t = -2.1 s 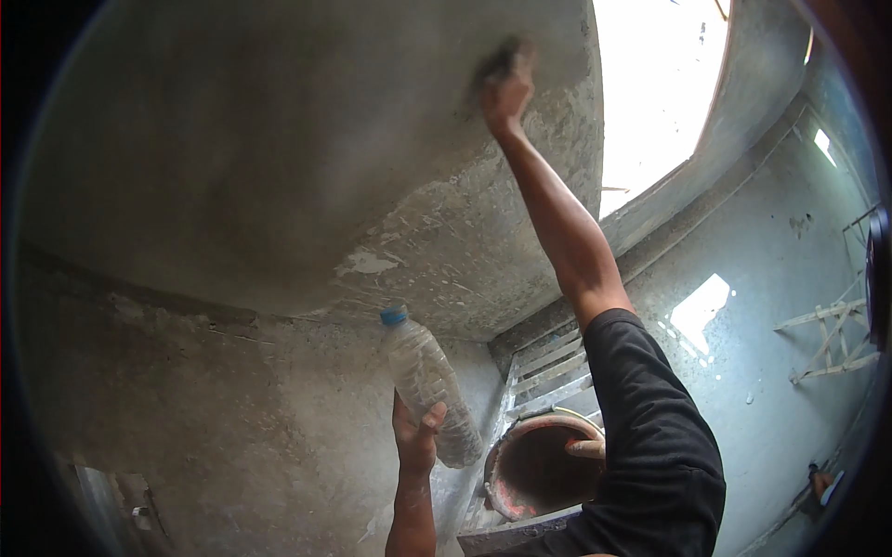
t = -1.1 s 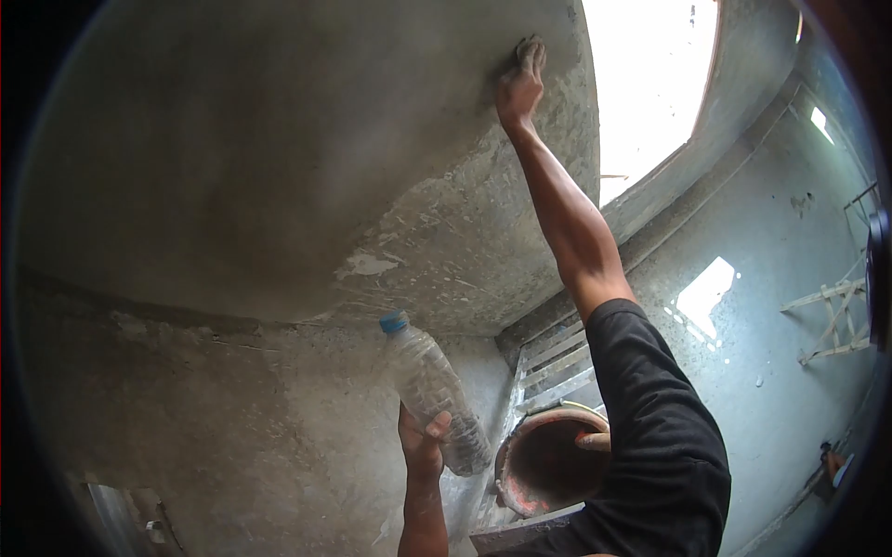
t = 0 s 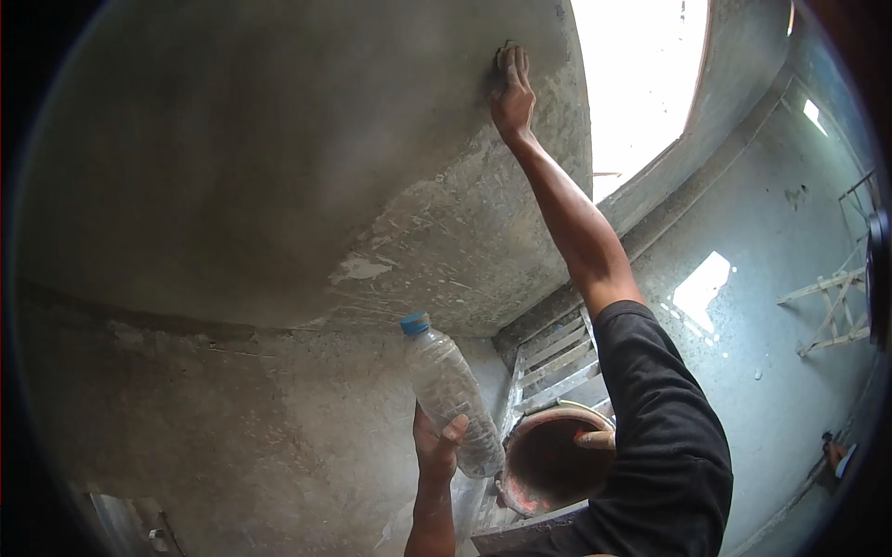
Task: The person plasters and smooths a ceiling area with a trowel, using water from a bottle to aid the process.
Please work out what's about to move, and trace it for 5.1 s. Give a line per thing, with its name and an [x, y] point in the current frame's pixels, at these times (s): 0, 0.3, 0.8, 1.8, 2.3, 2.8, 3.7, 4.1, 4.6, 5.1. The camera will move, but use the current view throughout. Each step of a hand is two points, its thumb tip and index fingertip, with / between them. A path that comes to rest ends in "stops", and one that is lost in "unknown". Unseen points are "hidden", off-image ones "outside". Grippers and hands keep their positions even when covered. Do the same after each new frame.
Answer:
clear plastic water bottle with blue cap: [454, 398] [454, 398] [459, 395] [461, 388] [492, 387] [497, 162] [491, 355] [436, 392] [436, 386] [455, 379]
small cement-stained smoothing pad: [506, 61] [503, 87] [480, 117] [471, 179] [585, 374] [666, 397] [577, 195] [482, 83] [493, 82] [510, 84]
left hand: [461, 419]/[442, 379] [464, 419]/[443, 380] [469, 416]/[451, 377] [471, 410]/[452, 370] [486, 390]/[493, 373] [511, 140]/[518, 154] [516, 382]/[474, 348] [465, 409]/[424, 382] [460, 403]/[419, 377] [484, 398]/[443, 368]
right hand: [499, 78]/[501, 44] [505, 93]/[503, 59] [484, 122]/[472, 98] [485, 183]/[469, 168] [582, 371]/[577, 367] [667, 394]/[666, 387] [577, 187]/[575, 178] [486, 92]/[494, 64] [500, 100]/[509, 69] [510, 94]/[517, 67]

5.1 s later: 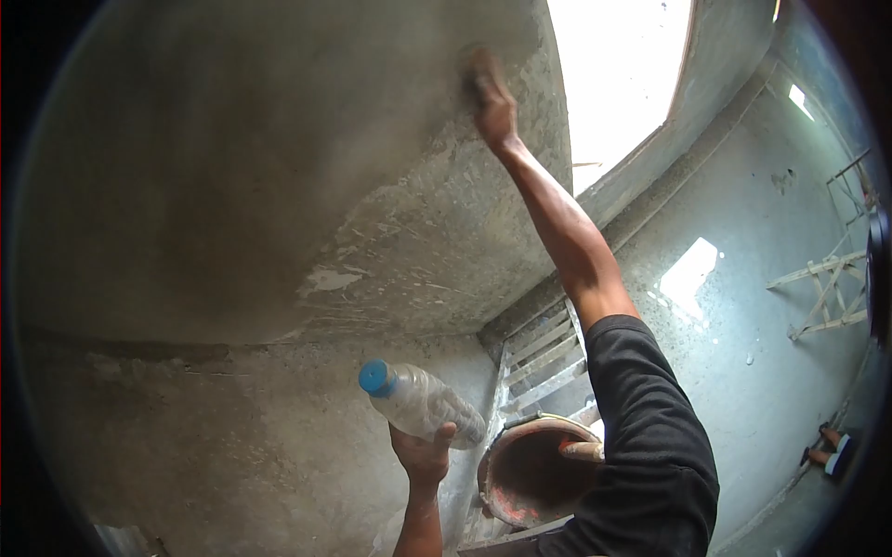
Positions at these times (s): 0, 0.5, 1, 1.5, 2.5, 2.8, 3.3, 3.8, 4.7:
clear plastic water bottle with blue cap: [424, 405] [432, 402] [432, 403] [450, 397] [496, 344] [482, 102] [500, 203] [414, 365] [402, 385]
small cement-stained smoothing pad: [475, 75] [494, 47] [466, 74] [499, 79] [649, 383] [684, 419] [634, 353] [500, 32] [515, 54]
left hand: [454, 427]/[411, 393] [462, 427]/[417, 391] [460, 430]/[417, 391] [479, 426]/[432, 385] [498, 323]/[508, 328] [496, 73]/[503, 97] [519, 209]/[488, 188] [437, 393]/[395, 349] [421, 407]/[384, 370]
right hand: [476, 86]/[483, 56] [492, 60]/[495, 30] [486, 75]/[482, 50] [501, 85]/[499, 59] [649, 381]/[642, 372] [686, 418]/[685, 407] [634, 335]/[632, 329] [493, 47]/[507, 20] [515, 64]/[518, 36]

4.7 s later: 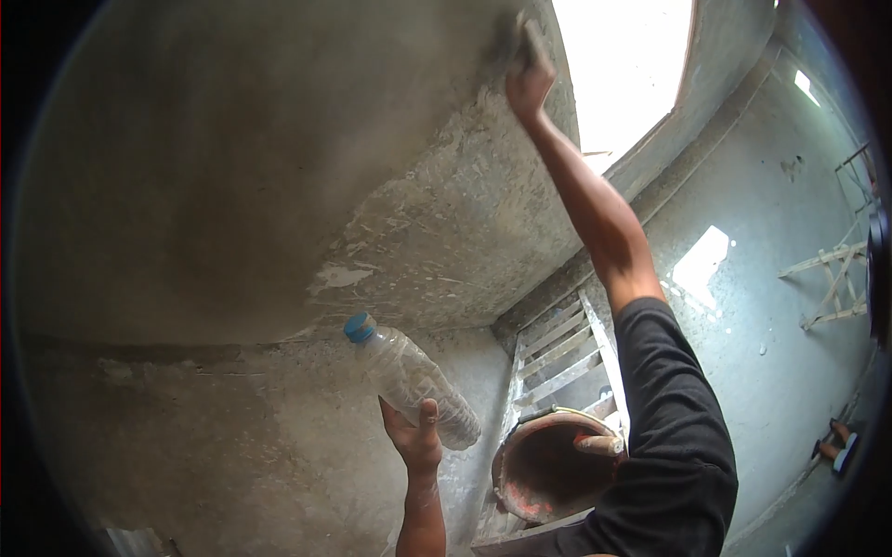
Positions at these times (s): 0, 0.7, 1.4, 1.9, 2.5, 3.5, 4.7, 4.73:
clear plastic water bottle with blue cap: [414, 382] [418, 386] [425, 392] [428, 392] [431, 392] [443, 415] [504, 515] [503, 516]
small cement-stained smoothing pad: [519, 42] [524, 11] [552, 37] [525, 16] [542, 16] [576, 251] [589, 407] [589, 406]
right hand: [520, 52]/[521, 24] [531, 38]/[536, 13] [545, 45]/[555, 26] [535, 36]/[533, 6] [541, 32]/[540, 1] [574, 235]/[568, 234] [593, 407]/[585, 390] [590, 410]/[584, 391]

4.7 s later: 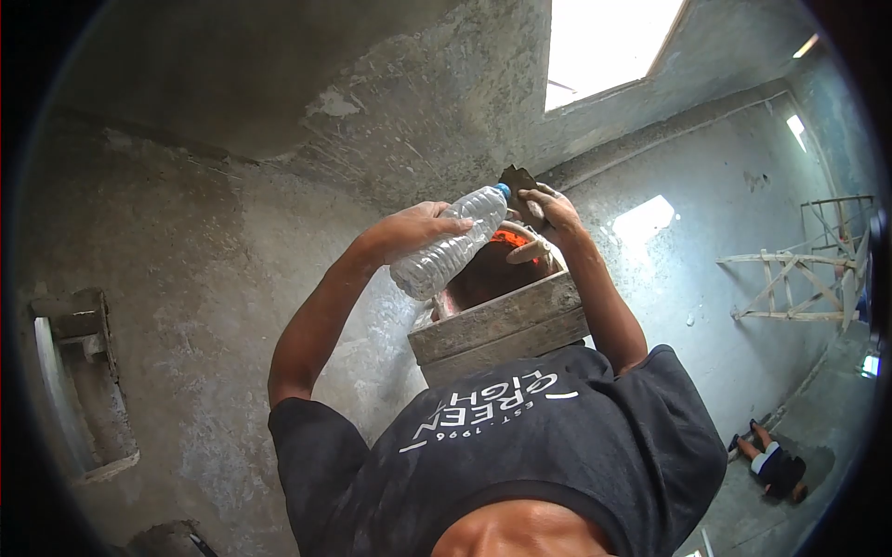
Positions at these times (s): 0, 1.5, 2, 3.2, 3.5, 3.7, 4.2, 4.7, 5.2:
clear plastic water bottle with blue cap: [449, 241] [439, 214] [442, 220] [440, 194] [422, 174] [421, 174] [424, 165] [421, 152] [423, 152]
small cement-stained smoothing pad: [523, 194] [555, 194] [560, 200] [559, 171] [595, 154] [603, 254] [522, 92] [448, 4] outside
left hand: [468, 224]/[464, 228] [442, 206]/[433, 189] [447, 210]/[434, 194] [441, 191]/[435, 176] [421, 168]/[415, 157] [426, 174]/[418, 162] [424, 164]/[415, 155] [421, 152]/[413, 143] [425, 151]/[417, 143]
right hand: [523, 191]/[519, 184] [544, 183]/[544, 181] [568, 169]/[557, 192] [551, 166]/[554, 162] [586, 160]/[587, 153] [607, 232]/[610, 235] [522, 80]/[524, 77] [452, 7]/outside [448, 5]/outside

